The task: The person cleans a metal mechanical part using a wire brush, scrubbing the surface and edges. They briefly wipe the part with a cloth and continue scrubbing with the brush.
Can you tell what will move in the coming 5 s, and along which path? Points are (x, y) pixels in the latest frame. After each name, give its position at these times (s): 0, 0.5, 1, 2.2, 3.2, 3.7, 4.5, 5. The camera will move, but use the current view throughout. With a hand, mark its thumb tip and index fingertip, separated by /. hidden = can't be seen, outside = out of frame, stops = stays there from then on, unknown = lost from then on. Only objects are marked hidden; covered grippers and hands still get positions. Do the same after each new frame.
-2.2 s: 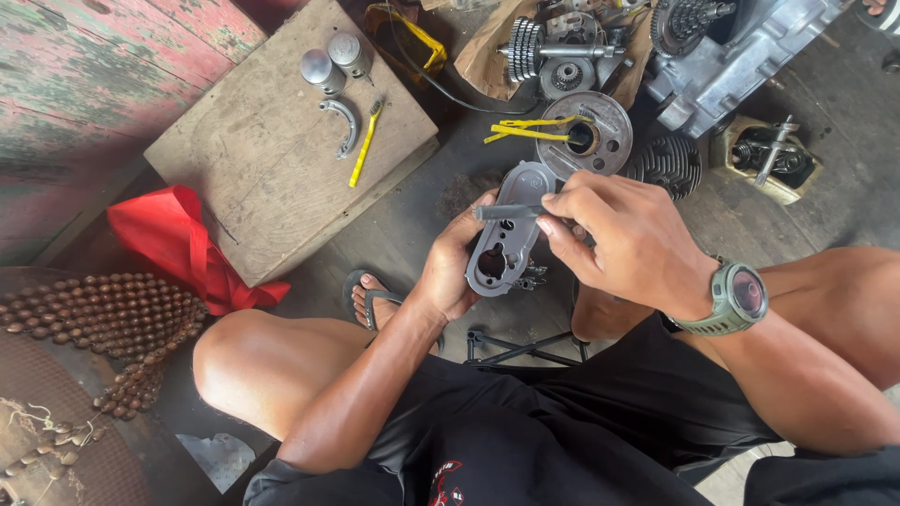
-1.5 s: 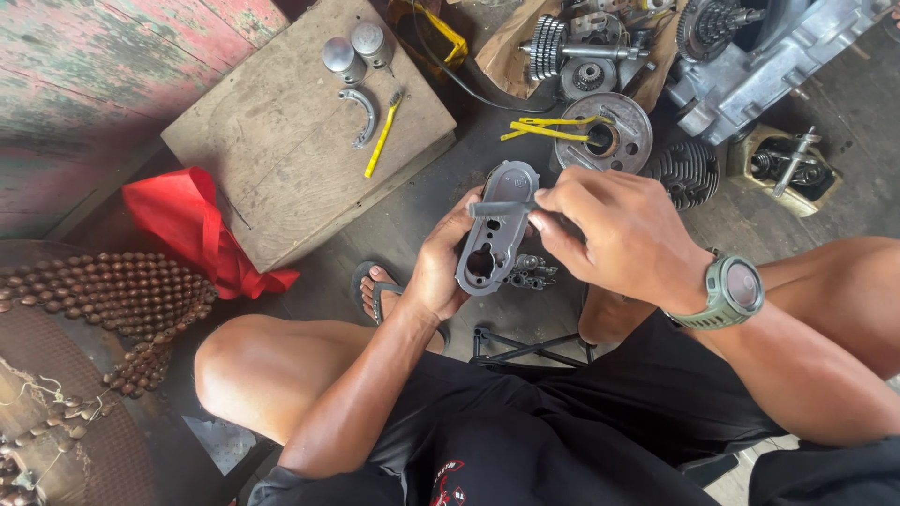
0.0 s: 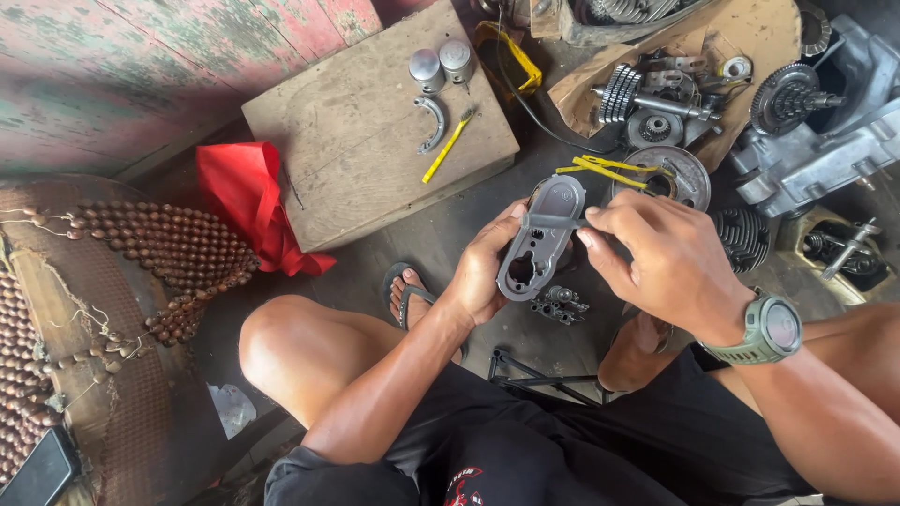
small dark grey wire brush: (567, 222) (550, 253) (562, 242) (574, 230) (556, 261) (577, 227) (556, 254) (568, 248)
left hand: (521, 210)/(551, 199) (527, 214)/(555, 205) (528, 218)/(555, 210) (536, 215)/(567, 206) (518, 200)/(558, 204) (520, 206)/(553, 210) (511, 214)/(536, 202) (520, 212)/(548, 202)
right hand: (581, 238)/(585, 228) (576, 256)/(583, 249) (581, 249)/(587, 242) (592, 245)/(598, 235) (574, 266)/(591, 264) (588, 243)/(606, 242) (566, 266)/(572, 259) (577, 262)/(585, 254)

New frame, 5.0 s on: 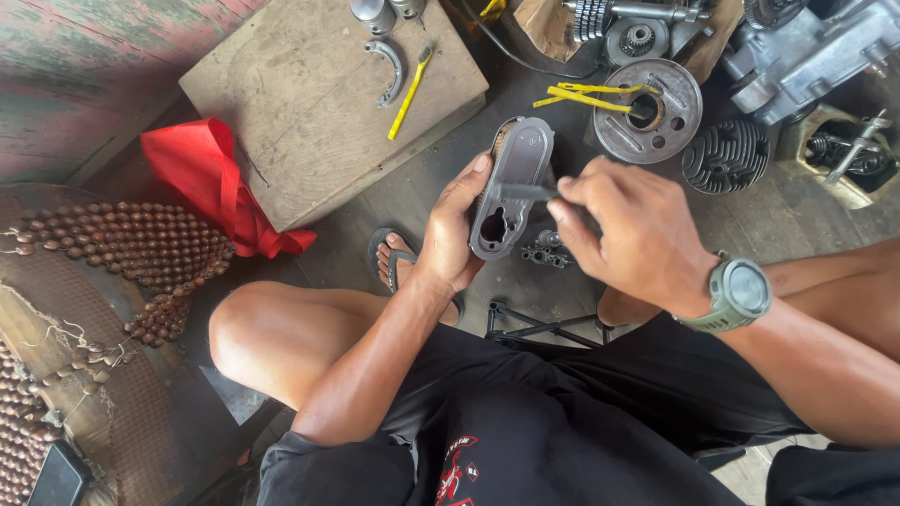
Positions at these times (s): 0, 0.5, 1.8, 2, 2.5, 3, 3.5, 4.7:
grey oval metal filter part: (512, 188) (514, 189) (521, 193) (522, 196) (524, 199) (517, 199) (519, 207) (521, 208)
small dark grey wire brush: (541, 194) (537, 206) (554, 190) (552, 184) (557, 179) (533, 208) (550, 181) (549, 189)
left hand: (487, 160)/(519, 143) (490, 164)/(519, 145) (496, 168)/(525, 150) (498, 171)/(529, 152) (497, 173)/(527, 155) (493, 182)/(518, 167) (496, 182)/(524, 165) (500, 178)/(519, 190)
right hand: (553, 208)/(561, 199) (556, 215)/(561, 203) (566, 204)/(574, 193) (570, 198)/(576, 186) (566, 199)/(575, 186) (556, 214)/(559, 201) (567, 196)/(573, 183) (563, 203)/(578, 190)

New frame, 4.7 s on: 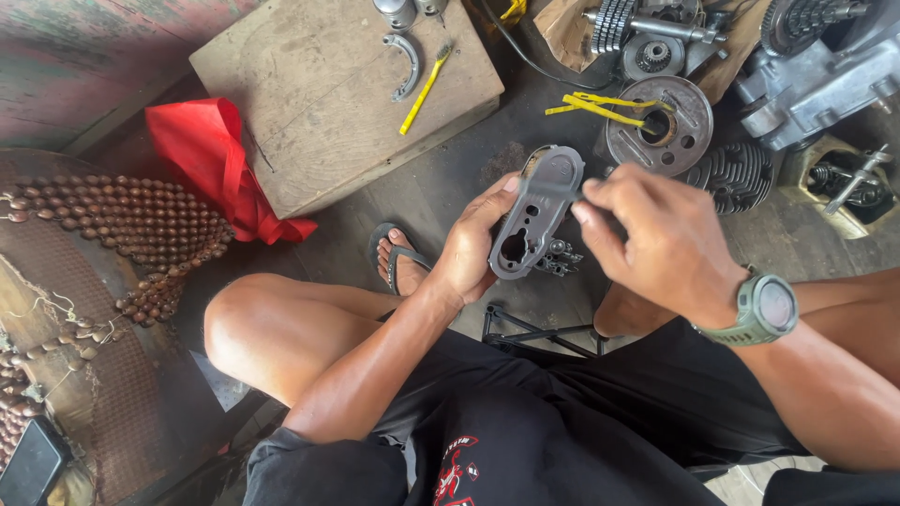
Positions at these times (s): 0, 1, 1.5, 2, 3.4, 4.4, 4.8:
grey oval metal filter part: (536, 212) (537, 213) (533, 206) (536, 210) (529, 202) stops
small dark grey wire brush: (567, 195) (572, 179) (545, 213) (566, 184) (570, 176) (549, 204) (564, 179)
left hand: (517, 181)/(535, 194) (516, 180)/(551, 173) (511, 179)/(540, 188) (516, 181)/(545, 182) (505, 173)/(533, 178) (494, 163)/(530, 162) (497, 165)/(535, 152)
right hand: (580, 210)/(596, 198) (583, 196)/(602, 190) (566, 219)/(578, 208) (578, 200)/(592, 189) (584, 190)/(597, 183) (569, 211)/(584, 204) (582, 193)/(598, 183)

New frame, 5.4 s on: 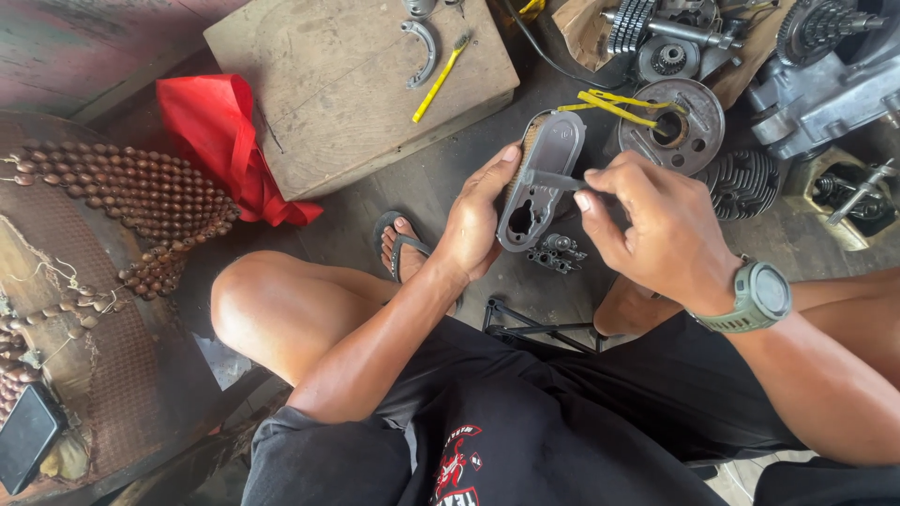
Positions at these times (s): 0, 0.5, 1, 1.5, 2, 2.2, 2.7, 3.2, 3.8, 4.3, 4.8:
small dark grey wire brush: (567, 183) (588, 160) (576, 186) (589, 170) (582, 179) (576, 186) (570, 192) (567, 194) (581, 181) (582, 178) (574, 194)
left hand: (516, 151)/(550, 137) (519, 154)/(555, 145) (516, 150)/(544, 162) (519, 153)/(561, 157) (518, 152)/(548, 164) stops
right hand: (587, 192)/(602, 180) (602, 179)/(615, 166) (593, 200)/(610, 187) (598, 192)/(615, 182) (589, 203)/(604, 192) (590, 204)/(606, 197) (585, 207)/(602, 204) (581, 210)/(598, 205) (589, 204)/(607, 198) (594, 201)/(610, 188) (589, 210)/(606, 199)

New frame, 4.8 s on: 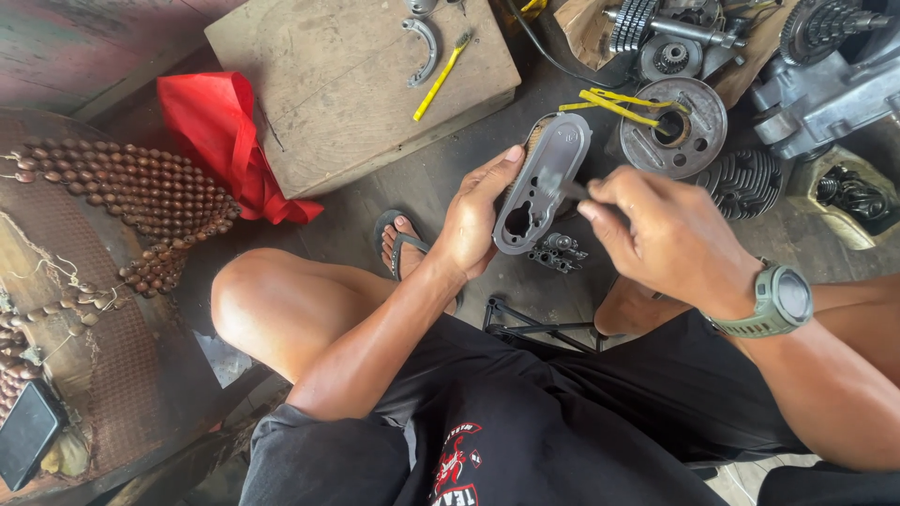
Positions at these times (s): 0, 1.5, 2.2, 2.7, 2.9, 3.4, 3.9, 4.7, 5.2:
small dark grey wire brush: (577, 193) (586, 181) (592, 176) (566, 207) (581, 189) (570, 200) (583, 182) (562, 208) (590, 175)
right hand: (591, 208)/(608, 197) (598, 203)/(615, 194) (596, 205)/(612, 195) (582, 219)/(600, 212) (589, 213)/(604, 203) (584, 212)/(589, 200) (586, 206)/(594, 193) (576, 223)/(593, 212) (594, 202)/(611, 193)

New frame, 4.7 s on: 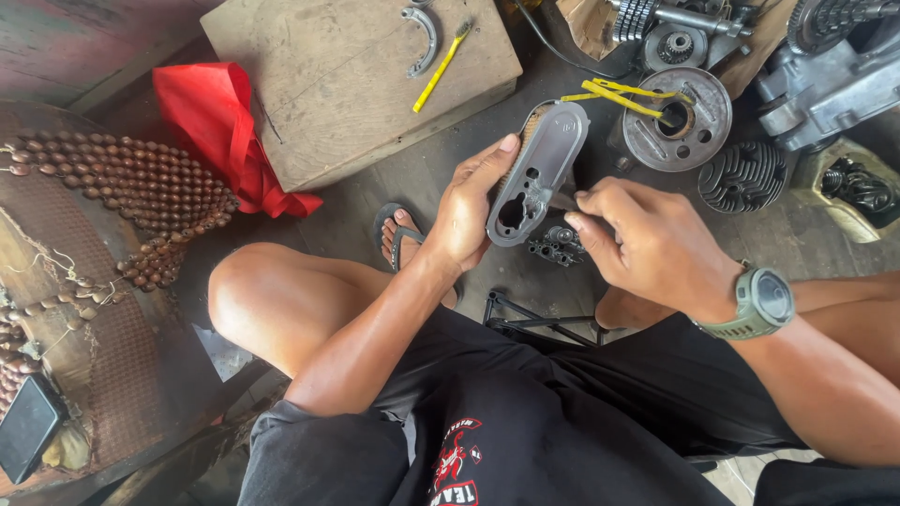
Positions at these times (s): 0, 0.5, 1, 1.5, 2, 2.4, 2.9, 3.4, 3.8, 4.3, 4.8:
small dark grey wire brush: (564, 201) (592, 167) (568, 196) (570, 193) (583, 179) (573, 191) (561, 205) (587, 171) (595, 162) (568, 195) (582, 178)
left hand: (515, 139)/(547, 151) (520, 144)/(553, 158) (516, 145)/(547, 147) (517, 146)/(547, 148) (522, 148)/(553, 154) (520, 148)/(550, 153) (519, 149)/(548, 147) (523, 154)/(550, 152) (524, 154)/(553, 153) (518, 140)/(548, 155) (523, 145)/(550, 129)
right hand: (577, 216)/(595, 205) (596, 195)/(613, 185) (579, 212)/(587, 201) (585, 209)/(590, 196) (588, 204)/(595, 190) (583, 211)/(591, 197) (575, 216)/(581, 201) (592, 197)/(601, 181) (602, 194)/(611, 178) (582, 213)/(597, 200) (591, 200)/(602, 185)

